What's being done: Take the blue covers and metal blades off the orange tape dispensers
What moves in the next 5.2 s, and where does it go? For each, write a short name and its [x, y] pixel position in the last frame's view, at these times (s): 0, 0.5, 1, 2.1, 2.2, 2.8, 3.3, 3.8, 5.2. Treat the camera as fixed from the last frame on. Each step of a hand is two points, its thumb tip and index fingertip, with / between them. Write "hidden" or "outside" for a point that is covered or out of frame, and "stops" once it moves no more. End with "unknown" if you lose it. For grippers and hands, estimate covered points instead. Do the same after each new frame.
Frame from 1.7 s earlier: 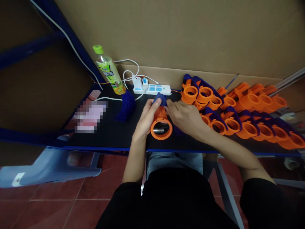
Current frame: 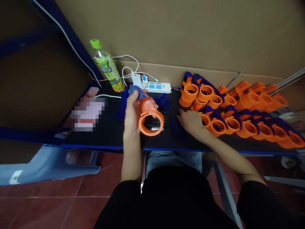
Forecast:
orange tape dispenser: [149, 114] [156, 121] [150, 121] [144, 124] [142, 122] [137, 116] [138, 118] [144, 118] [153, 109]
small blue cloth cover: [135, 92] [161, 97] [167, 99] hidden hidden hidden hidden hidden hidden
metal blade: hidden [146, 92] [149, 94] [158, 104] [164, 106] [156, 129] stops
black plastic strip: hidden hidden [152, 100] hidden hidden [132, 94] [137, 96] [149, 97] hidden
left hand: [135, 86]/[148, 93] [149, 91]/[151, 98] [151, 92]/[145, 104] [161, 107]/[151, 112] [153, 100]/[145, 107] [127, 87]/[129, 99] [133, 89]/[131, 103] [148, 96]/[144, 102] [139, 94]/[149, 94]
right hand: [179, 116]/[182, 114] [158, 106]/[157, 89] [167, 103]/[159, 98] [163, 104]/[166, 106] [167, 107]/[169, 109] [160, 130]/[160, 132] [157, 125]/[162, 128] [151, 101]/[148, 96] [159, 124]/[151, 104]

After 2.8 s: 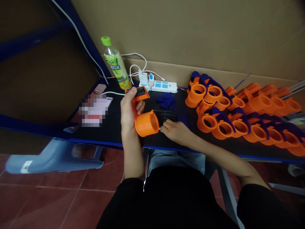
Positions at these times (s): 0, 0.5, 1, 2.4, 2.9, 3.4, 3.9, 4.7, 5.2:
orange tape dispenser: [144, 114] [145, 116] [151, 117] [160, 108] [251, 94] [246, 95] [242, 96] stops
orange tape dispenser: [222, 102] [222, 102] [222, 102] [222, 102] [222, 102] [222, 102] [222, 102] [239, 87] [175, 112]
black plastic strip: [140, 92] [144, 94] [156, 95] hidden hidden hidden hidden hidden hidden
blue cloth strip: hidden hidden hidden hidden hidden hidden hidden [250, 74] [186, 100]
small blue cloth cover: hidden hidden hidden hidden hidden hidden hidden [239, 68] [168, 89]
left hand: [136, 84]/[137, 97] [141, 87]/[139, 101] [155, 95]/[151, 101] [148, 92]/[157, 92] [159, 96]/[159, 89] [158, 96]/[159, 91] [159, 96]/[162, 92] [153, 93]/[158, 92] [161, 95]/[167, 94]
right hand: [165, 130]/[164, 132] [162, 125]/[166, 127] [158, 99]/[155, 95] [166, 124]/[159, 102] [247, 92]/[255, 85] unknown

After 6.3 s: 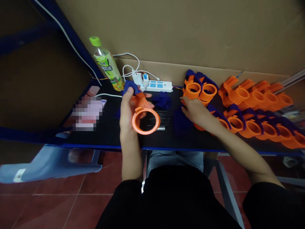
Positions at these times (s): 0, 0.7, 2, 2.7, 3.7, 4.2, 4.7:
orange tape dispenser: [143, 113] [140, 110] [153, 117] [148, 119] [146, 122] [130, 114] [132, 115]
blue cloth strip: [181, 119] [179, 126] stops
small blue cloth cover: [131, 88] [123, 88] [155, 95] hidden hidden [157, 90] [157, 90]
metal blade: hidden hidden [137, 91] [141, 92] [144, 96] [165, 114] [157, 128]
black plastic strip: hidden hidden [146, 93] [148, 96] [130, 93] [121, 91] [125, 91]
left hand: [130, 83]/[142, 88] [119, 83]/[133, 86] [141, 87]/[144, 97] [145, 90]/[145, 100] [154, 98]/[147, 106] [115, 87]/[117, 97] [117, 87]/[122, 96]
right hand: [184, 106]/[181, 99] [168, 109]/[169, 107] [150, 99]/[144, 83] unknown

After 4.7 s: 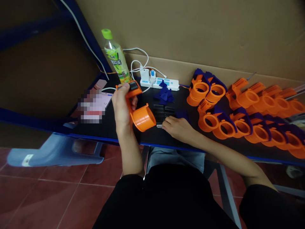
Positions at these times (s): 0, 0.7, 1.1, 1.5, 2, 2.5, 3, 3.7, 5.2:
orange tape dispenser: [139, 110] [152, 116] [147, 113] [148, 113] [148, 113] [155, 109] [250, 80] [226, 99] [226, 99]
orange tape dispenser: [215, 92] [215, 92] [215, 92] [215, 92] [215, 92] [215, 92] [215, 92] [215, 92] [156, 116]
black plastic strip: [133, 86] [158, 94] [169, 105] [165, 105] [164, 106] [164, 106] [165, 106] [165, 106] hidden
blue cloth strip: hidden hidden hidden hidden hidden hidden [220, 84] [220, 84] [175, 102]
small blue cloth cover: hidden hidden hidden hidden hidden hidden [208, 77] [208, 77] [137, 87]
left hand: [126, 82]/[130, 91] [158, 97]/[153, 102] [146, 89]/[144, 97] [148, 90]/[145, 98] [148, 89]/[145, 99] [149, 86]/[149, 96] [143, 86]/[149, 87] [147, 88]/[154, 92] [141, 85]/[157, 90]
right hand: [163, 127]/[165, 127] [165, 100]/[160, 94] [174, 104]/[172, 104] [171, 107]/[168, 107] [170, 109]/[167, 106] [163, 114]/[158, 97] [234, 92]/[253, 75] [228, 87]/[225, 83] [173, 90]/[169, 98]

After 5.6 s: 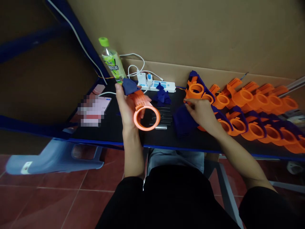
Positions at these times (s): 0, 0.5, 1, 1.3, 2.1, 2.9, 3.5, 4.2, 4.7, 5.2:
orange tape dispenser: [144, 111] [146, 118] [158, 121] [149, 123] [153, 122] [135, 114] [148, 124] [133, 112] [152, 106] [229, 90]
small blue cloth cover: [130, 86] [141, 90] [161, 94] [165, 93] hidden hidden hidden hidden hidden hidden
metal blade: hidden hidden [153, 93] [146, 91] [150, 95] [158, 128] [161, 127] stops
black plastic strip: hidden hidden [158, 98] [152, 96] [141, 93] [130, 90] [151, 103] [160, 119] hidden hidden
left hand: [115, 80]/[141, 89] [131, 84]/[140, 91] [157, 93]/[154, 103] [149, 90]/[148, 102] [158, 101]/[151, 106] [129, 89]/[126, 99] [158, 105]/[152, 109] [117, 86]/[123, 98] [141, 89]/[143, 91] [143, 91]/[143, 92]
right hand: [187, 104]/[183, 99] [183, 106]/[185, 104] [163, 104]/[158, 90] [170, 94]/[159, 87] [149, 89]/[149, 92] [160, 128]/[162, 129] [154, 107]/[150, 101] [156, 122]/[155, 118] [159, 126]/[153, 101] [223, 99]/[235, 84]

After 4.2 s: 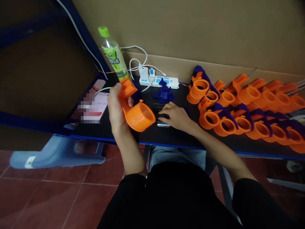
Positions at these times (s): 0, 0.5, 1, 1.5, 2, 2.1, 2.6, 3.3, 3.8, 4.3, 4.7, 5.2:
orange tape dispenser: [136, 108] [157, 103] [238, 86] [233, 88] [236, 90] stops
orange tape dispenser: [209, 99] [209, 99] [209, 99] [209, 99] [209, 99] [213, 97] [246, 66] [160, 120] [149, 118] [156, 115] [161, 113] [160, 116]
blue cloth strip: hidden hidden [210, 87] [210, 87] [210, 87] [211, 86] [245, 49] [171, 104] [185, 111] [184, 120] [188, 124] [188, 124]
small blue cloth cover: hidden hidden hidden hidden hidden hidden [237, 37] [155, 91] [134, 88] [151, 89] [163, 89] [164, 88]
left hand: [119, 81]/[125, 94] [145, 84]/[147, 86] [147, 86]/[147, 88] [150, 88]/[150, 91] [149, 87]/[151, 91] [149, 87]/[151, 91] [150, 88]/[153, 92] [155, 87]/[158, 89] [128, 79]/[147, 82] unknown
right hand: [159, 119]/[158, 115] [163, 124]/[157, 97] [228, 97]/[241, 80] [226, 93]/[236, 84] [214, 85]/[217, 84] [212, 86]/[216, 86] [245, 49]/[247, 47] [166, 101]/[163, 101] [188, 91]/[184, 97] [186, 107]/[187, 95] [161, 101]/[158, 81] [162, 97]/[154, 85]

